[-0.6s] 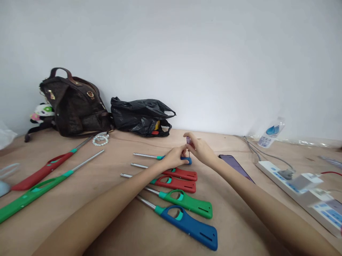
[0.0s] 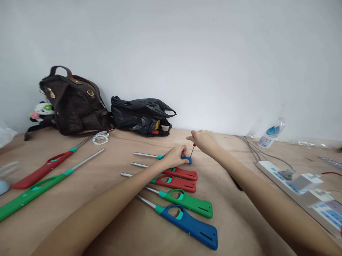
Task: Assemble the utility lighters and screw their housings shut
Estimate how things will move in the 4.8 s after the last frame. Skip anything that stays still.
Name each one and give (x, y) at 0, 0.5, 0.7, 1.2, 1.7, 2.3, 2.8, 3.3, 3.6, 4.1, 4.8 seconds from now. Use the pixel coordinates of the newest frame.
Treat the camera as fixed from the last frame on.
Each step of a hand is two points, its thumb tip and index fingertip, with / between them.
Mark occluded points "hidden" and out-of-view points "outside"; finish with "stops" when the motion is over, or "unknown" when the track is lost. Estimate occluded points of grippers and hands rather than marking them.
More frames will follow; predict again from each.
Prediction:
right hand: (189, 137)/(194, 138) (192, 144)/(193, 140) (190, 142)/(195, 141) (189, 142)/(189, 140) (189, 144)/(188, 142) (191, 142)/(197, 144) (192, 143)/(193, 143) (193, 142)/(190, 138) (192, 143)/(193, 141) (195, 146)/(191, 141) (194, 143)/(190, 140)

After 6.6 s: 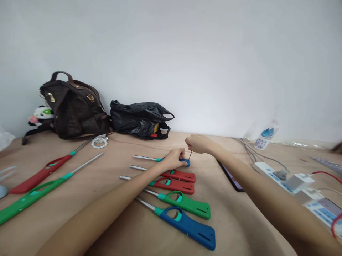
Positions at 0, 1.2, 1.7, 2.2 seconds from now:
small screwdriver: (191, 151) (190, 152) (197, 152) (199, 163)
right hand: (192, 147)/(191, 148) (191, 151)/(189, 149) (200, 150)/(201, 150) (204, 166)/(205, 168)

